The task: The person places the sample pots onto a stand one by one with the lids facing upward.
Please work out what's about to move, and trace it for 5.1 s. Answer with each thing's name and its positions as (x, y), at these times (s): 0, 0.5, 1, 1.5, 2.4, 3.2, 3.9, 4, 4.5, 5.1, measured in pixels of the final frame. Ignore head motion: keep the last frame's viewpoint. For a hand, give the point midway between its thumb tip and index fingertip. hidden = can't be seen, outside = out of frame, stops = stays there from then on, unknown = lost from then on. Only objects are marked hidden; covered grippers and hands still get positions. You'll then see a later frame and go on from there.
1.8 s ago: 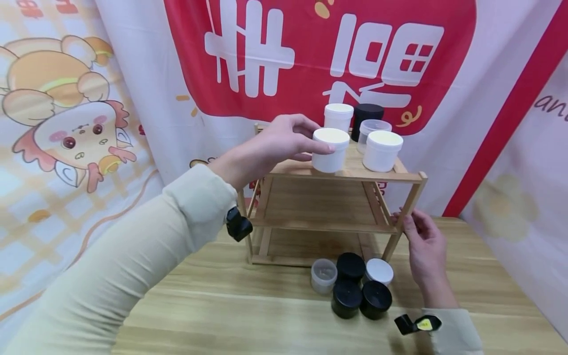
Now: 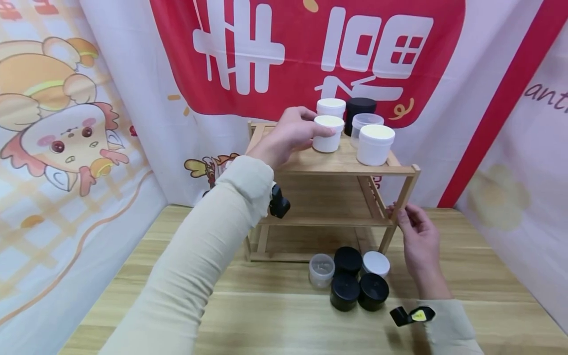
left hand: (322, 125) (323, 123) (327, 123) (316, 121) (325, 161) (311, 252) (309, 260) (309, 260) (310, 264) (311, 268)

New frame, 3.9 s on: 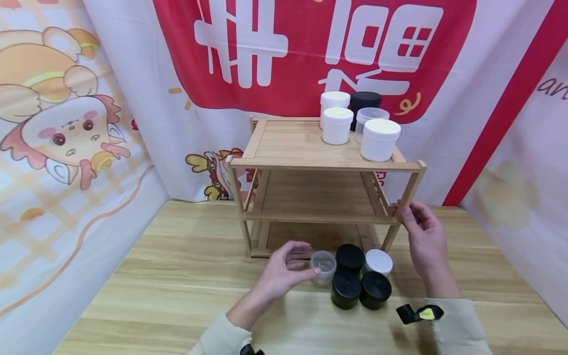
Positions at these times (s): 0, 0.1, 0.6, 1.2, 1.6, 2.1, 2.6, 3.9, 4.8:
left hand: (311, 257) (311, 258) (311, 262) (312, 265) (313, 265) (315, 266) stops

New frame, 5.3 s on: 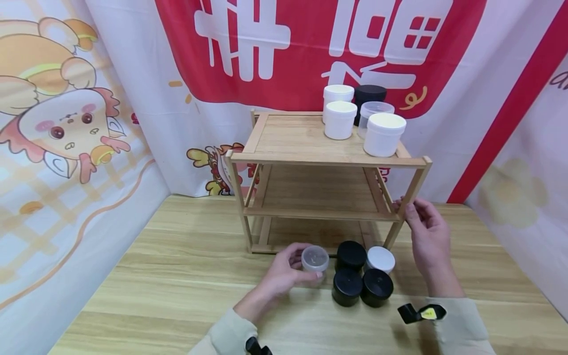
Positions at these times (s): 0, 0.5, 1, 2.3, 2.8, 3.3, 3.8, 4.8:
clear plastic pot with lid: (314, 263) (309, 251) (304, 245) (298, 241) (298, 223) (299, 209) (293, 187) (305, 177)
left hand: (313, 261) (307, 248) (302, 242) (297, 236) (295, 219) (295, 202) (291, 180) (303, 168)

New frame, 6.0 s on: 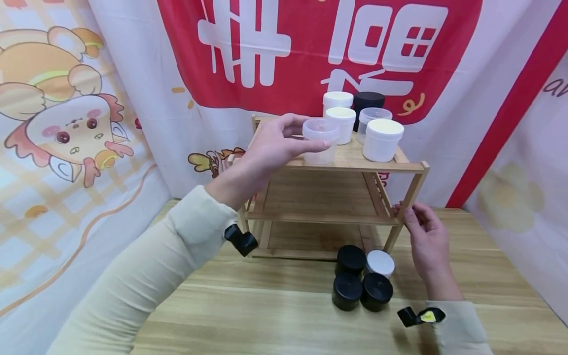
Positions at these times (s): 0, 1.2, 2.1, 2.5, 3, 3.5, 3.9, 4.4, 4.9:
clear plastic pot with lid: (320, 141) (335, 140) (343, 140) stops
left hand: (315, 132) (329, 132) (336, 132) (340, 132) (339, 133) (327, 123) (331, 145) (336, 200) (326, 248)

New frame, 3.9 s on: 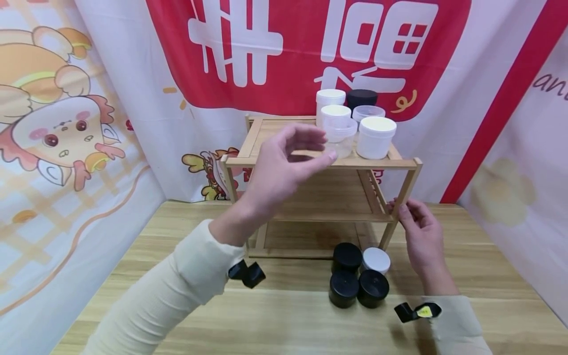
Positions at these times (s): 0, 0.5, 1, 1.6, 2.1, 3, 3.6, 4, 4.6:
left hand: (324, 143) (330, 199) (321, 247) (322, 268) (324, 276) (331, 289) (335, 289) stops

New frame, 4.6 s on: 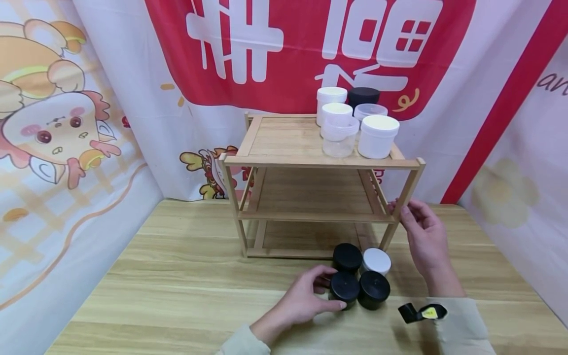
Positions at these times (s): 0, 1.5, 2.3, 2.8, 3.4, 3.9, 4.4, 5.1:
black plastic pot with lid: (343, 290) (323, 265) (299, 244) (289, 213) (292, 147) (298, 131) (294, 130) (300, 122)
left hand: (338, 288) (318, 261) (293, 240) (283, 208) (285, 140) (290, 123) (287, 122) (292, 115)

